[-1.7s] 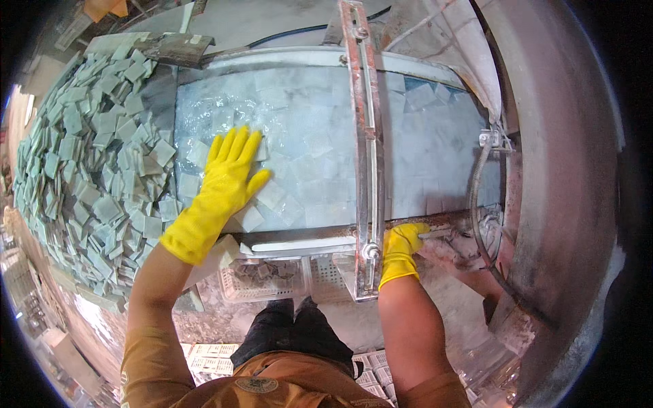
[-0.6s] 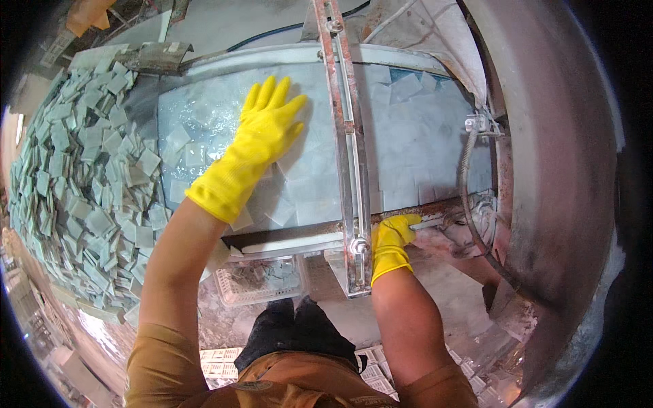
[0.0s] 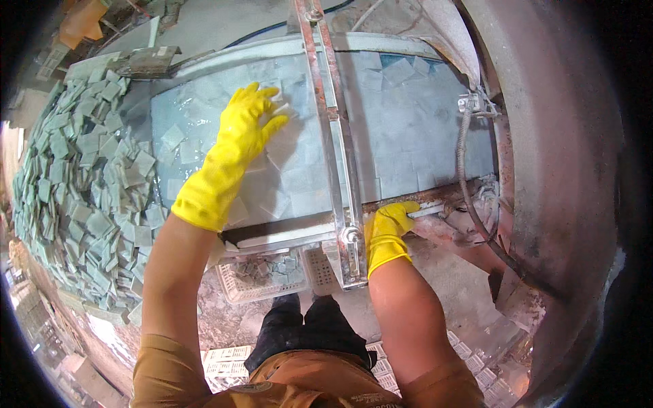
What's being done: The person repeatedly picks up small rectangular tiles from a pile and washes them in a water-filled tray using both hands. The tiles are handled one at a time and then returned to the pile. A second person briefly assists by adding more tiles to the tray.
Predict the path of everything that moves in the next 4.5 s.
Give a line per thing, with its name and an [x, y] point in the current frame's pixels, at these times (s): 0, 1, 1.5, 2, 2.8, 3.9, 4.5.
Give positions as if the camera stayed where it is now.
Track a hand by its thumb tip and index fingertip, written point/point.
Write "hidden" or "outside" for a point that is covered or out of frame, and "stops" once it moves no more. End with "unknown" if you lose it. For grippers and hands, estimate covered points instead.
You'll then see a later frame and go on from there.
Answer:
left hand: [277, 118]/[277, 96] [299, 126]/[285, 88] [305, 145]/[301, 104] [303, 128]/[290, 88] [329, 168]/[305, 127] [249, 136]/[254, 117] [272, 199]/[259, 167]
right hand: [411, 207]/[404, 212] [414, 208]/[405, 215] [412, 210]/[406, 214] [406, 210]/[407, 215] [417, 204]/[409, 209] [412, 205]/[405, 208] [400, 201]/[391, 205]

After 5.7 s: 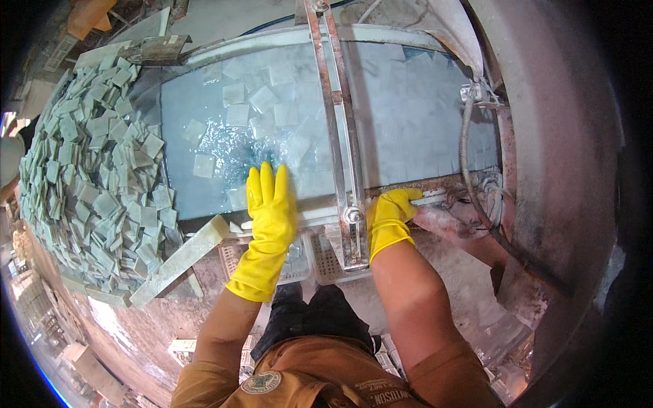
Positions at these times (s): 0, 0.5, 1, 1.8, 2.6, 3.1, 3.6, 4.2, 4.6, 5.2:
left hand: [283, 190]/[282, 167] [252, 151]/[242, 124] [306, 150]/[287, 114] [259, 134]/[227, 107] [154, 170]/[127, 148] [176, 171]/[159, 141] [172, 146]/[168, 120] [167, 150]/[169, 137] [199, 200]/[200, 182] [210, 124]/[195, 92]
right hand: [415, 193]/[403, 199] [411, 192]/[400, 195] [416, 191]/[403, 197] [421, 191]/[409, 200] [417, 189]/[411, 196] [399, 198]/[402, 193] [414, 204]/[417, 197] [417, 183]/[410, 187] [426, 186]/[413, 194] [424, 191]/[412, 196]

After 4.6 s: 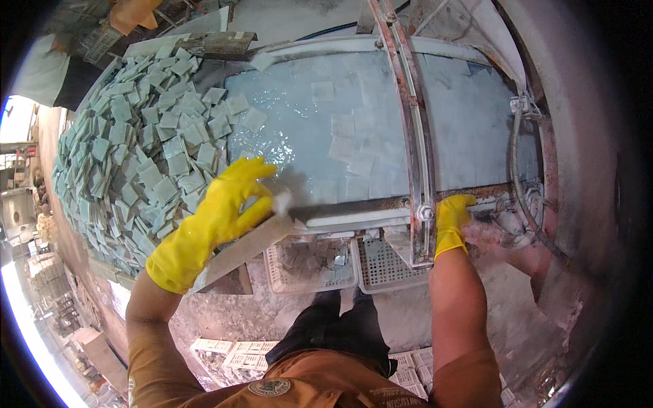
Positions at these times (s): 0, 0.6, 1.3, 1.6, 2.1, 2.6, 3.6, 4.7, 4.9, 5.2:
left hand: [263, 194]/[266, 175] [273, 122]/[259, 89] [248, 132]/[221, 113] [294, 157]/[273, 124] [290, 172]/[272, 134] [283, 132]/[257, 104] [302, 166]/[294, 125] [296, 132]/[283, 101] [319, 145]/[307, 108] [301, 136]/[287, 97]
right hand: [473, 196]/[459, 204] [472, 199]/[460, 205] [468, 204]/[459, 210] [471, 201]/[461, 206] [438, 213]/[452, 205] [447, 197]/[451, 203] [468, 208]/[460, 208] stops

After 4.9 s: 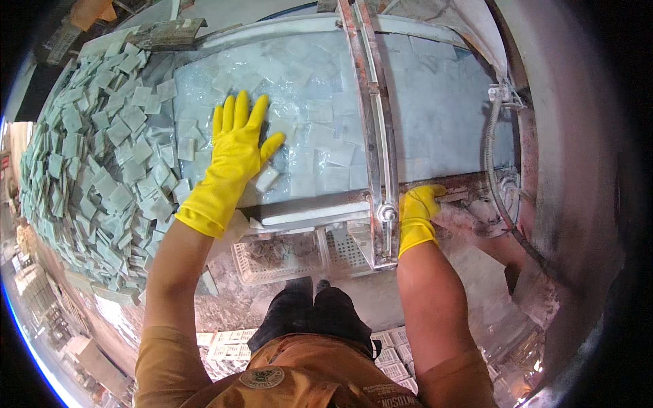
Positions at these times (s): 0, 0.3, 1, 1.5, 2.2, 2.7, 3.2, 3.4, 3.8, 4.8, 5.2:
left hand: [277, 135]/[264, 95] [259, 125]/[243, 84] [254, 136]/[242, 99] [253, 100]/[240, 67] [311, 137]/[310, 93] [303, 151]/[296, 109] [311, 149]/[307, 109] [242, 154]/[240, 138] [274, 160]/[262, 134] [249, 146]/[233, 110] [231, 136]/[204, 104]
right hand: [441, 189]/[427, 193] [442, 192]/[428, 194] [441, 192]/[428, 196] [440, 187]/[428, 197] [440, 194]/[429, 198] [406, 197]/[428, 190] [424, 191]/[439, 195] [431, 187]/[432, 199] [436, 189]/[430, 201] [442, 189]/[431, 202] [442, 189]/[431, 198]

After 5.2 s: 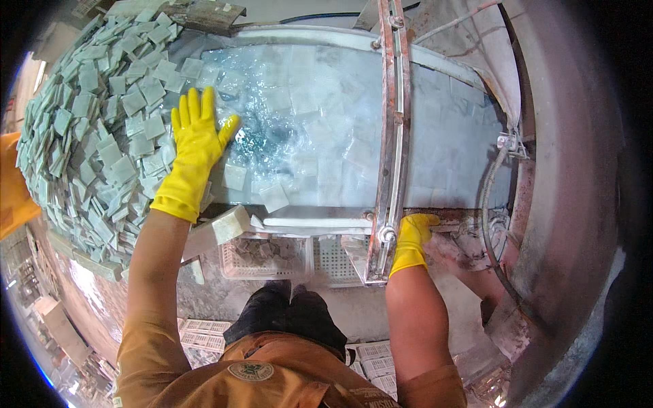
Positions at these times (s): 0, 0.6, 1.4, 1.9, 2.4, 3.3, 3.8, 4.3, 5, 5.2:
left hand: [245, 132]/[226, 95] [217, 74]/[201, 44] [331, 105]/[314, 66] [325, 90]/[303, 55] [275, 74]/[254, 42] [366, 100]/[365, 69] [311, 207]/[284, 170] [309, 172]/[312, 151] [299, 208]/[288, 169] [311, 200]/[296, 162]
right hand: [436, 218]/[423, 225] [394, 232]/[413, 227] [421, 219]/[420, 217] [436, 220]/[425, 229] [433, 220]/[419, 224] [424, 212]/[420, 216] [432, 212]/[411, 216] [432, 214]/[417, 217] stops

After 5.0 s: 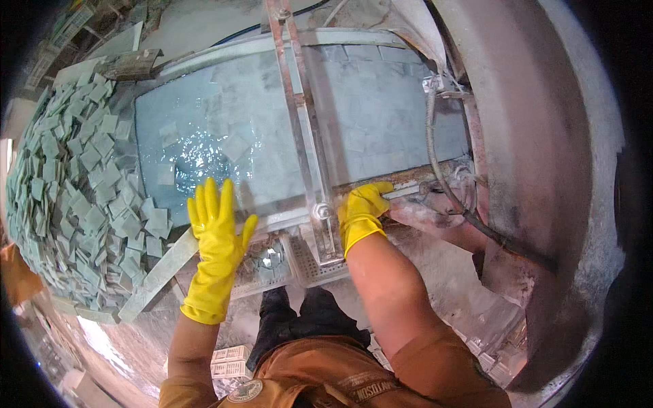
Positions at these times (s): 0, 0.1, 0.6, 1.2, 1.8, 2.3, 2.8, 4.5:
left hand: [246, 212]/[221, 178] [256, 202]/[228, 170] [141, 177]/[113, 164] [172, 192]/[142, 159] [192, 150]/[167, 124] [189, 176]/[168, 142] [191, 176]/[168, 146] [236, 190]/[217, 149]
right hand: [385, 186]/[378, 193] [384, 184]/[376, 191] [387, 181]/[381, 189] [365, 185]/[376, 181] [383, 189]/[391, 180] [376, 192]/[385, 184] [372, 193]/[382, 185] [384, 177]/[384, 186]

